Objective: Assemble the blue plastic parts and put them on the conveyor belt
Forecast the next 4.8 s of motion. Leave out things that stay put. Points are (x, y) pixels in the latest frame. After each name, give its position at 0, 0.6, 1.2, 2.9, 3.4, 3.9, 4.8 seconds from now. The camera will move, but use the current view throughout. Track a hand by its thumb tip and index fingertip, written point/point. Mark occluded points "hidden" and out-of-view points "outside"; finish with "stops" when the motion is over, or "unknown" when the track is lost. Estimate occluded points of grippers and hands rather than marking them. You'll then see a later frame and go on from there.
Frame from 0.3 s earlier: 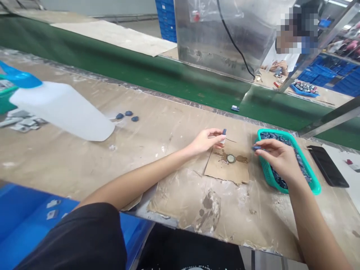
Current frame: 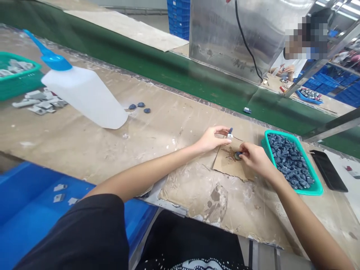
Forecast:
blue and white plastic part: (230, 134) (232, 141) (230, 147) (235, 109) stops
small dark blue plastic piece: (238, 154) (242, 151) (238, 145) hidden hidden hidden hidden
left hand: (231, 143)/(232, 133) (235, 148)/(236, 139) (236, 152)/(235, 146) unknown
right hand: (243, 155)/(242, 154) (242, 154)/(252, 151) (238, 149)/(253, 150) unknown

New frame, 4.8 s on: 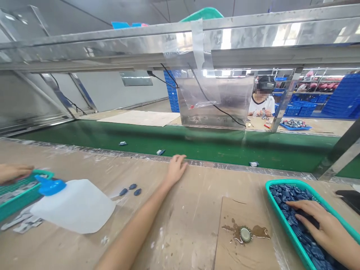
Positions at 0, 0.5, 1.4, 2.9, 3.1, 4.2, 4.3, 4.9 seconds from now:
blue and white plastic part: (160, 152) (168, 150) (216, 220) (225, 251) (234, 267) (219, 155) stops
blue and white plastic part: (123, 143) (123, 143) (123, 143) (123, 143) (123, 143) hidden hidden (213, 175)
small dark blue plastic piece: hidden hidden (277, 223) (237, 242) (243, 254) hidden hidden hidden
left hand: (184, 164)/(185, 159) (169, 150)/(168, 152) (223, 215)/(222, 200) (229, 247)/(235, 234) (233, 256)/(241, 247) (177, 150)/(179, 144) (174, 150)/(177, 147) (220, 181)/(217, 172)
right hand: (295, 214)/(286, 204) (303, 212)/(295, 208) (283, 224)/(279, 224) (239, 245)/(248, 237) (249, 260)/(235, 240) (298, 213)/(297, 210) (299, 212)/(297, 208) (254, 232)/(247, 231)

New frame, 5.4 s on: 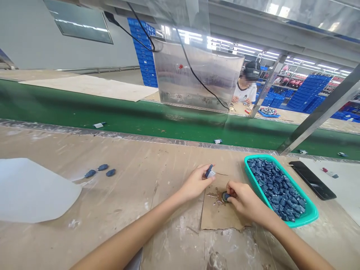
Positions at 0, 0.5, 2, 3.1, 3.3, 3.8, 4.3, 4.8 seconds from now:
blue and white plastic part: (210, 172) (219, 179) (198, 138) (241, 138) stops
blue and white plastic part: (100, 124) (100, 124) (100, 124) (215, 175) (212, 186) (218, 193) (230, 192) (198, 130)
small dark blue plastic piece: (226, 196) (227, 179) hidden hidden hidden hidden hidden hidden
left hand: (214, 178)/(216, 166) (218, 186)/(223, 176) (197, 140)/(195, 133) (215, 185)/(215, 176) (214, 195)/(216, 186) (216, 200)/(220, 193) (221, 197)/(226, 189) (191, 137)/(193, 131)
right hand: (232, 198)/(231, 197) (228, 180)/(240, 178) (259, 174)/(253, 173) (231, 198)/(221, 188) (229, 193)/(230, 183) (223, 197)/(235, 188) (228, 197)/(238, 194) (263, 178)/(255, 174)

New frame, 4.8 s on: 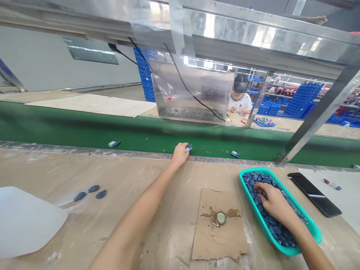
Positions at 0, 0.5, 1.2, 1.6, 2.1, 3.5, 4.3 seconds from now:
blue and white plastic part: (114, 143) (142, 151) (180, 162) (204, 200) (207, 213) (246, 166) (246, 166)
small dark blue plastic piece: hidden hidden (221, 216) (222, 210) (217, 204) hidden hidden
left hand: (186, 152)/(189, 145) (131, 147)/(124, 139) (187, 164)/(187, 157) (210, 201)/(214, 188) (214, 213)/(218, 201) (183, 163)/(186, 158) (183, 163)/(187, 158)
right hand: (260, 195)/(252, 190) (262, 189)/(262, 186) (228, 219)/(221, 220) (221, 212)/(225, 203) (217, 208)/(230, 201) (257, 188)/(251, 187) (256, 188)/(251, 188)

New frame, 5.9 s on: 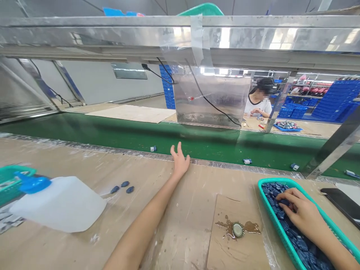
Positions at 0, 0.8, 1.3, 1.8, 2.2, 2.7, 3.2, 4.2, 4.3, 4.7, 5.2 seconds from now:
blue and white plastic part: (153, 149) (188, 157) (214, 195) (219, 209) (221, 215) (221, 224) (232, 216) (227, 158) stops
small dark blue plastic piece: hidden (284, 196) (239, 228) (237, 227) (236, 213) (231, 217) (237, 212) hidden hidden hidden hidden
left hand: (187, 156)/(180, 143) (188, 158)/(188, 154) (221, 201)/(223, 186) (221, 212)/(228, 199) (226, 218)/(229, 208) (225, 222)/(229, 215) (230, 219)/(237, 208) (194, 161)/(196, 158) (193, 163)/(195, 159) stops
right hand: (280, 201)/(276, 201) (279, 196)/(281, 194) (245, 231)/(240, 231) (248, 231)/(237, 230) (237, 214)/(249, 206) (230, 222)/(245, 214) (252, 213)/(253, 207) (280, 194)/(273, 193) (279, 196)/(271, 194) (277, 201)/(269, 200) (277, 201)/(269, 200)

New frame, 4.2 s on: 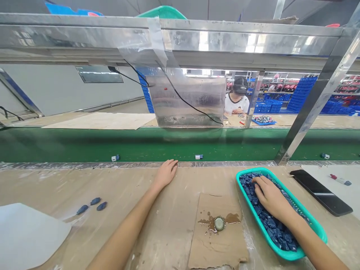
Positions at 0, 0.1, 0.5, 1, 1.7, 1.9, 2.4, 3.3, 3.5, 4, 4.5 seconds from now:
blue and white plastic part: (115, 158) (115, 158) (115, 158) (115, 158) (145, 159) (153, 159) (142, 239) (179, 234) (179, 235) (185, 231) (194, 231)
small dark blue plastic piece: hidden hidden hidden hidden hidden hidden (220, 222) (213, 208) (211, 210) (212, 212) (215, 218)
left hand: (176, 165)/(179, 162) (175, 167)/(177, 162) (175, 168)/(177, 164) (175, 168)/(178, 164) (146, 158)/(148, 157) (163, 161)/(162, 154) (197, 193)/(201, 188) (209, 218)/(211, 212) (210, 218)/(212, 213) (210, 219)/(215, 212) (213, 227)/(217, 223)
right hand: (256, 184)/(250, 184) (254, 186)/(248, 186) (254, 191)/(247, 191) (254, 191)/(247, 191) (256, 188)/(252, 188) (254, 186)/(250, 184) (227, 224)/(221, 224) (213, 211)/(227, 201) (209, 213)/(225, 204) (211, 216)/(227, 212) (214, 224)/(232, 228)

